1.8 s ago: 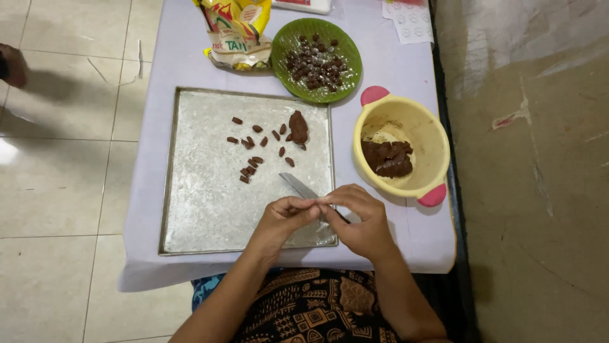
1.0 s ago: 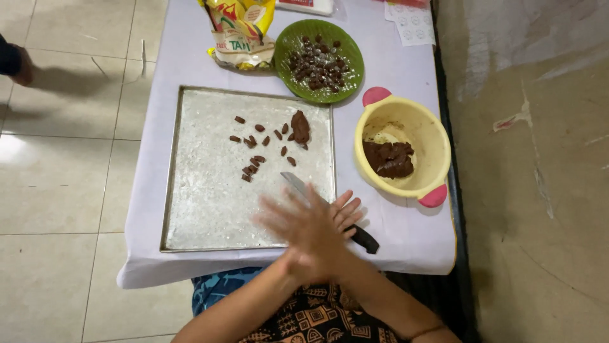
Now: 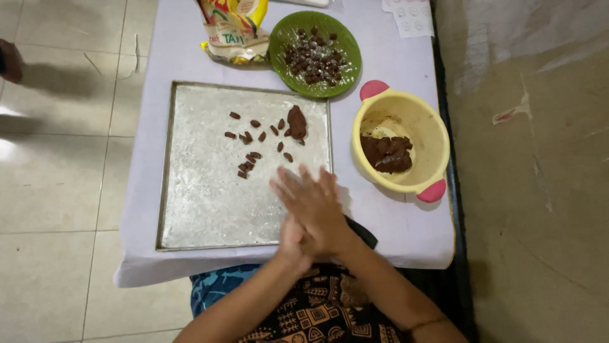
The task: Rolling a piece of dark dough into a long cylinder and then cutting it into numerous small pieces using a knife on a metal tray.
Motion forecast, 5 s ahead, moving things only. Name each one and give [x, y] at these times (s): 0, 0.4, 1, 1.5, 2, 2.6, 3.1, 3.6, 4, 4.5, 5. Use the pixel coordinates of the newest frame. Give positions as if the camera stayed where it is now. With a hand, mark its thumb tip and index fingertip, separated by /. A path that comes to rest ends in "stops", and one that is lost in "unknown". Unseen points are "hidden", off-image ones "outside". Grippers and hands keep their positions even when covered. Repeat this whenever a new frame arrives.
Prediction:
small dark dough piece: [244, 169] [244, 169] hidden hidden [245, 172] [282, 186] [289, 192] [295, 203] [311, 193] [304, 191] [303, 191]
left hand: [292, 201]/[293, 192] [328, 216]/[325, 176] [249, 171]/[241, 155] [246, 182]/[245, 171] [246, 171]/[244, 172] [283, 189]/[285, 181] [289, 191]/[294, 187] [291, 208]/[290, 200] [247, 186]/[251, 173] [305, 198]/[302, 188] [304, 192]/[302, 185]
right hand: [283, 266]/[261, 196] [299, 204]/[291, 173] [323, 128]/[313, 138] [354, 92]/[325, 95] [303, 208]/[297, 183] [287, 205]/[284, 182] [291, 198]/[294, 190] [297, 209]/[297, 201] [306, 203]/[308, 185] [307, 197]/[309, 185] [304, 196]/[307, 190]

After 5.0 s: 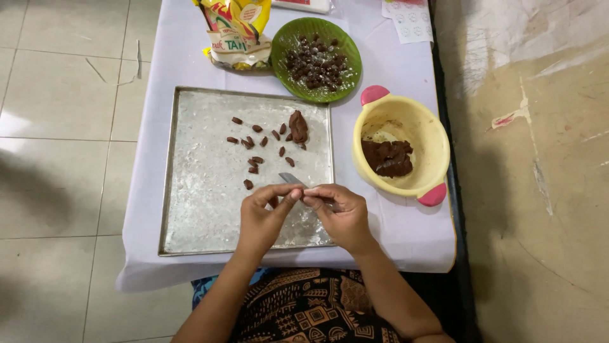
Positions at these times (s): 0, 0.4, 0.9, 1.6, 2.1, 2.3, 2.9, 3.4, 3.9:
small dark dough piece: [303, 192] [305, 196] [303, 200] [307, 204] [301, 203] hidden hidden hidden hidden
left hand: [303, 194]/[301, 187] [308, 197]/[313, 197] [302, 204]/[303, 211] [309, 200]/[308, 203] [289, 177]/[314, 177] [281, 173]/[308, 170] [289, 199]/[326, 181] [308, 198]/[362, 197] [314, 209]/[367, 208]
right hand: [304, 198]/[307, 192] [302, 199]/[309, 192] [304, 203]/[304, 197] [309, 208]/[312, 202] [301, 215]/[300, 211] [292, 219]/[288, 218] [285, 309]/[250, 255] [282, 329]/[242, 262] [284, 314]/[247, 243]

